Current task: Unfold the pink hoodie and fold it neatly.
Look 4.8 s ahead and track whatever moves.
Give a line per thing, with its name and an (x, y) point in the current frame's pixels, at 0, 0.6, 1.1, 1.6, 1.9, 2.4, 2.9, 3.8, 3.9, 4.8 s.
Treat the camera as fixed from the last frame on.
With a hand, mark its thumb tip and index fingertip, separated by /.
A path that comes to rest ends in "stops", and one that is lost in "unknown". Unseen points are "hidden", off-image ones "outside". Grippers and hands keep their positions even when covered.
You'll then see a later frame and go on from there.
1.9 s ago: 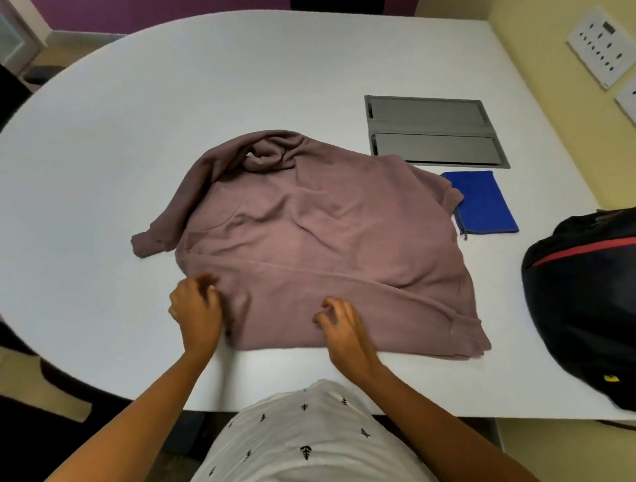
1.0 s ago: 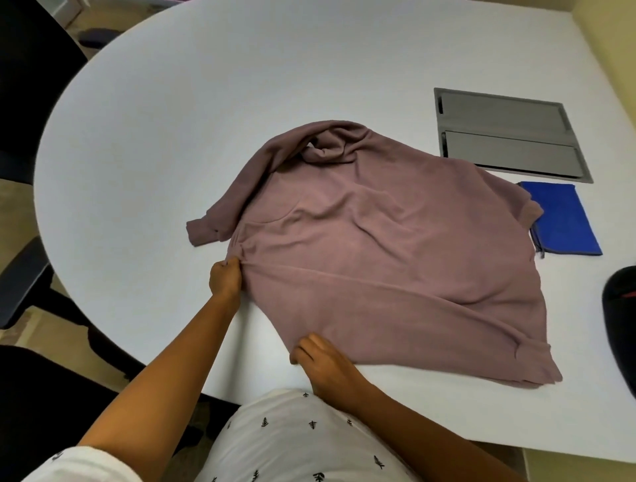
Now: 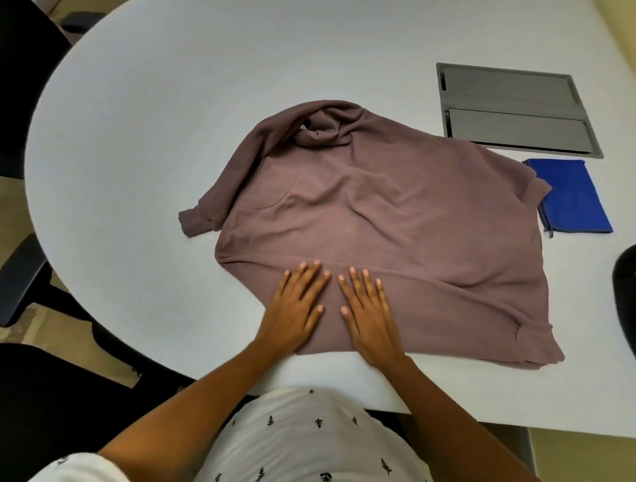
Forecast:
pink hoodie: (378, 237) (379, 237) (387, 240) (390, 244) (384, 239) (374, 225) (356, 219) (355, 222) (360, 221) (379, 241)
left hand: (322, 306)/(326, 274) (329, 311)/(330, 279) (332, 303)/(328, 277) (367, 234)/(357, 211) (370, 231)/(367, 206) (353, 228)/(338, 203) (325, 212)/(312, 193) (362, 235)/(338, 221) (371, 243)/(352, 225) (374, 259)/(365, 242)
right hand: (348, 305)/(348, 275) (494, 316)/(511, 299) (501, 314)/(514, 303) (533, 221)/(531, 204) (536, 177)/(535, 157) (533, 130)/(529, 118) (490, 222)/(510, 217) (542, 257)/(551, 253) (534, 256)/(537, 252) (471, 292)/(473, 266)

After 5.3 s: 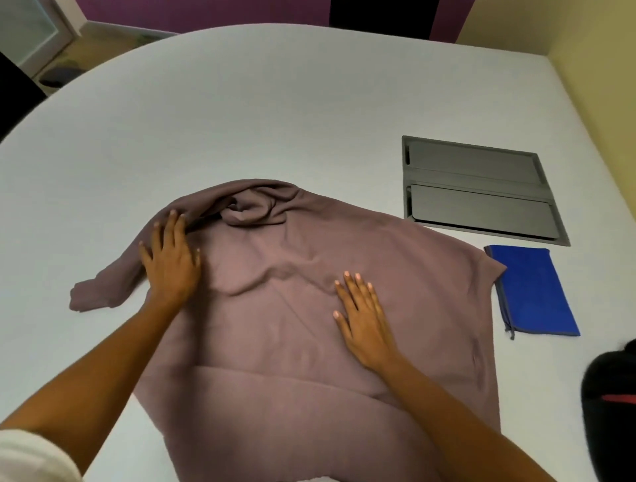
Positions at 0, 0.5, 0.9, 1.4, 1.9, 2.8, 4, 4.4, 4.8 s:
left hand: (191, 249)/(175, 218) (202, 182)/(198, 180) (341, 297)/(333, 299) (247, 231)/(249, 237) (236, 232)/(237, 232) (307, 202)/(326, 200) (317, 205)/(318, 186) (294, 229)/(291, 206) (293, 220)/(291, 198)
right hand: (338, 311)/(341, 282) (338, 307)/(341, 280) (380, 275)/(375, 275) (329, 287)/(339, 286) (422, 263)/(424, 261) (439, 283)/(444, 282) (471, 248)/(467, 235) (467, 253)/(461, 247) (464, 244)/(459, 231)

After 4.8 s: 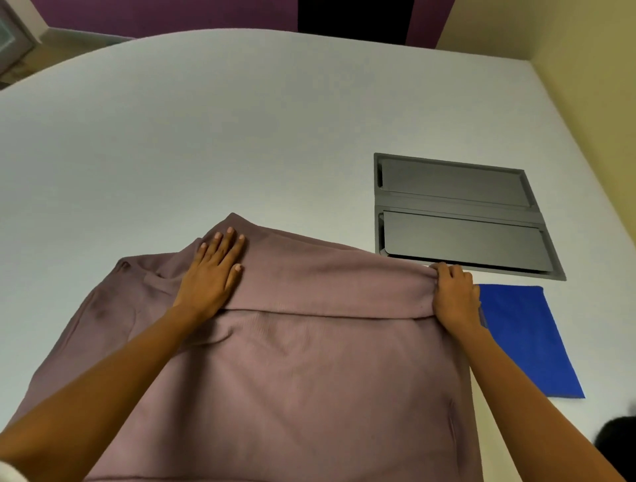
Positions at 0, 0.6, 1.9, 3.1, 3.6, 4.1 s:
pink hoodie: (273, 393) (250, 404) outside (241, 409) (238, 402) (253, 404)
left hand: (237, 265)/(237, 236) (244, 424)/(239, 380) outside (117, 262)/(125, 255) (146, 315)/(144, 288) (155, 277)/(149, 258)
right hand: (444, 285)/(439, 267) (362, 456)/(363, 421) outside (239, 233)/(235, 234) (193, 301)/(191, 276) (183, 372)/(187, 331)

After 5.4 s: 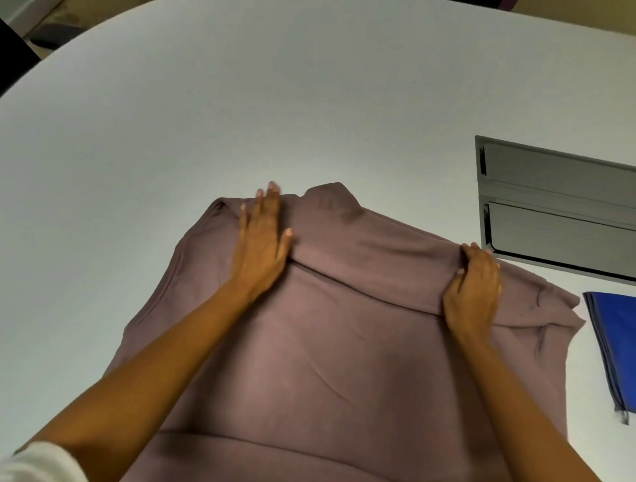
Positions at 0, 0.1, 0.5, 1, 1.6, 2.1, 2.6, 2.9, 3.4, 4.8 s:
pink hoodie: (343, 373) (342, 374) (330, 370) (329, 366) (328, 378) (343, 404) (372, 456) (384, 460) (380, 457) (389, 446)
left hand: (289, 226)/(275, 186) (325, 228)/(320, 192) (341, 214)/(329, 183) (334, 208)/(320, 178) (303, 337)/(296, 288) outside/(283, 441) outside outside outside outside/(311, 470)
right hand: (466, 274)/(470, 248) (467, 268)/(474, 247) (500, 274)/(502, 255) (502, 292)/(529, 269) (495, 402)/(525, 373) outside outside outside outside outside

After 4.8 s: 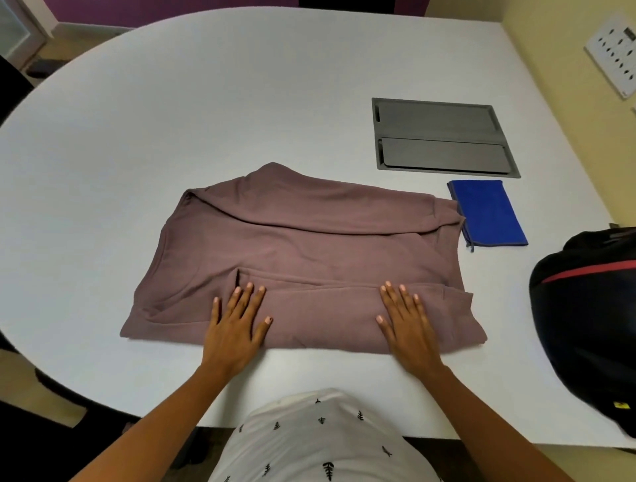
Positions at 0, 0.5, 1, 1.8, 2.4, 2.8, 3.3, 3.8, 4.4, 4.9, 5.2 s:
left hand: (267, 317)/(259, 288) (244, 303)/(250, 285) (236, 288)/(238, 269) (271, 280)/(263, 261) (183, 288)/(185, 286) (150, 316)/(150, 329) (158, 320)/(150, 312) (144, 324)/(139, 334) (201, 319)/(194, 289) (233, 301)/(221, 279) (240, 293)/(243, 268)
right hand: (380, 313)/(386, 289) (427, 304)/(439, 289) (435, 291)/(436, 291) (386, 299)/(389, 275) (369, 299)/(368, 277) (311, 319)/(305, 291) (304, 317)/(310, 289) (235, 285)/(229, 278) (220, 316)/(214, 285) (356, 298)/(375, 274) (381, 296)/(404, 276)

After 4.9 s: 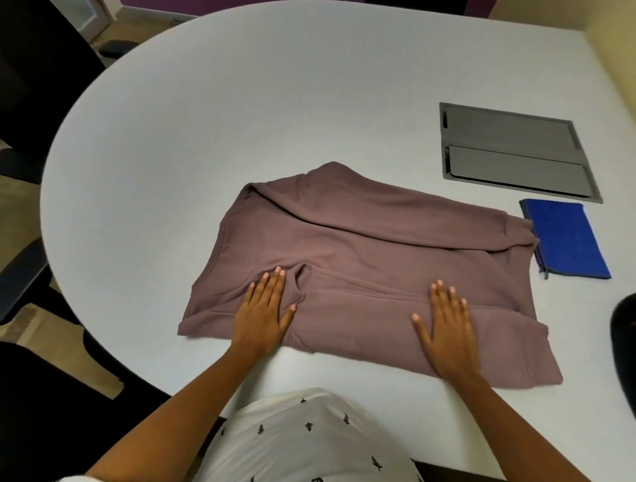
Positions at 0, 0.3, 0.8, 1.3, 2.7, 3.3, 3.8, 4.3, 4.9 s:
pink hoodie: (370, 276) (367, 275) (369, 274) (374, 272) (377, 285) (367, 293) (368, 294) (372, 298) (371, 302)
left hand: (294, 302)/(279, 276) (300, 294)/(305, 268) (300, 263)/(294, 266) (326, 206)/(323, 200) (306, 243)/(308, 244) (283, 277)/(276, 260) (290, 289)/(281, 289) (291, 283)/(289, 279) (282, 295)/(276, 306)
right hand: (421, 315)/(440, 290) (447, 316)/(470, 297) (462, 316)/(476, 296) (490, 228)/(492, 206) (506, 299)/(508, 274) (489, 317)/(487, 310) (491, 315)/(493, 321) (504, 326)/(500, 323) (502, 336)/(494, 335)

